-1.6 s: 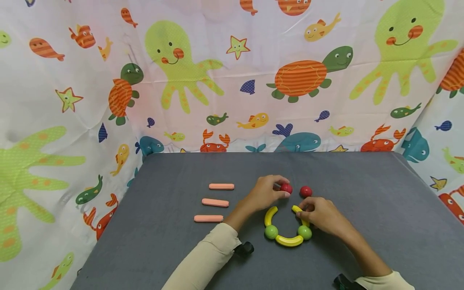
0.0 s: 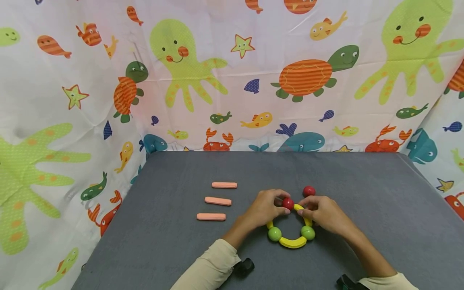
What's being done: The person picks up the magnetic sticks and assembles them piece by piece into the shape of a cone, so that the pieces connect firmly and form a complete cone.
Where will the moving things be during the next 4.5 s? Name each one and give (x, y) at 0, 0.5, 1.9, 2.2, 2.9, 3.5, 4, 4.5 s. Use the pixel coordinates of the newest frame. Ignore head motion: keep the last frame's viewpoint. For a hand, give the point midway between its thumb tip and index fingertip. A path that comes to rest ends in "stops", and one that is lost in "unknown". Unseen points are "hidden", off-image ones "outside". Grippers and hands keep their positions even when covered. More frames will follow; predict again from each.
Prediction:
red magnetic ball: (288, 204) (288, 204) (288, 204) (288, 204) (289, 204) (297, 210) (305, 211) (309, 216)
left hand: (291, 203) (281, 205) (281, 201) (282, 201) (274, 206) (241, 211) (216, 212) (214, 215)

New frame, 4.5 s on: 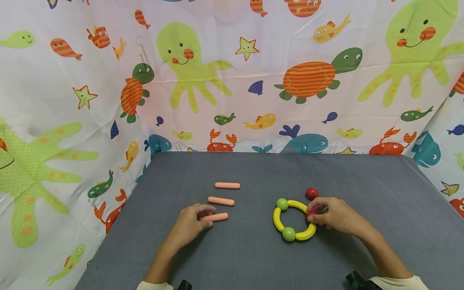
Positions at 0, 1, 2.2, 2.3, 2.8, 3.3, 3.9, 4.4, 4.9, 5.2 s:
ring of yellow curved magnetic sticks and green balls: (295, 220) (295, 220) (295, 221) (295, 221) (295, 220) (295, 221) (298, 220) (293, 220) (287, 218) (283, 216)
red magnetic ball: (312, 217) (312, 218) (312, 218) (312, 218) (312, 218) (312, 218) (316, 220) (310, 227) (302, 230) (293, 230)
pink magnetic stick: (214, 217) (246, 200) (285, 190) (286, 190) (286, 191) (286, 192) (292, 190) stops
left hand: (217, 215) (247, 202) (287, 192) (288, 193) (288, 195) (270, 200) (235, 196) (226, 199) (225, 202) (224, 204)
right hand: (307, 215) (309, 216) (309, 216) (309, 216) (309, 216) (311, 217) (316, 221) (307, 226) (302, 229) (293, 229)

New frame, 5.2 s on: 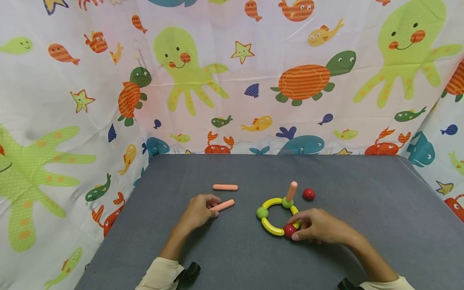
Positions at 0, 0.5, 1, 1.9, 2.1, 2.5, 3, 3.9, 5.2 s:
red magnetic ball: (290, 230) (287, 230) (287, 230) (287, 230) (287, 230) (287, 230) (287, 231) (285, 233) (264, 214)
pink magnetic stick: (291, 192) (291, 191) (291, 191) (291, 191) (291, 191) (291, 191) (291, 192) (293, 196) (293, 212)
pink magnetic stick: (222, 206) (223, 204) (231, 195) (265, 194) (265, 197) (265, 197) (265, 198) (269, 197) (288, 191)
left hand: (222, 206) (224, 203) (232, 198) (266, 198) (268, 200) (268, 202) (265, 207) (269, 205) (288, 195)
right hand: (290, 229) (287, 230) (287, 230) (287, 229) (287, 229) (287, 229) (293, 201) (291, 206) (292, 229)

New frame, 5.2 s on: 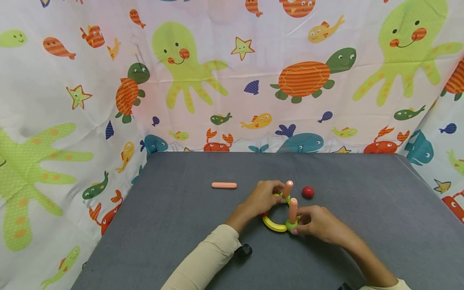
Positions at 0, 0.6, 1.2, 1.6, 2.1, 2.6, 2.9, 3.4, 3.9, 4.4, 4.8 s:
pink magnetic stick: (224, 185) (224, 185) (224, 185) (225, 184) (228, 193) (233, 191) (243, 191) (257, 193) (266, 196) stops
left hand: (288, 194) (274, 190) (238, 184) (230, 183) (230, 191) (235, 191) (244, 193) (260, 195) (269, 199) stops
right hand: (291, 227) (291, 227) (291, 227) (291, 227) (291, 226) (291, 226) (291, 226) (291, 226) (291, 226) (292, 226) (297, 214)

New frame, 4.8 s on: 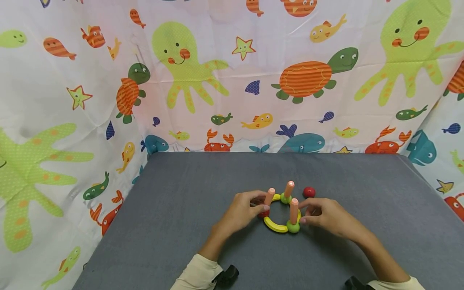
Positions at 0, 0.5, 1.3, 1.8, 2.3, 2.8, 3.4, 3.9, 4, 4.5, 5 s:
red magnetic ball: (309, 193) (309, 192) (309, 192) (306, 183) (298, 179) (293, 182) (287, 185) (283, 188) stops
right hand: (298, 214) (308, 192) (307, 192) (304, 182) (298, 178) (292, 180) (287, 185) (283, 187) (285, 186) (294, 193) (292, 206)

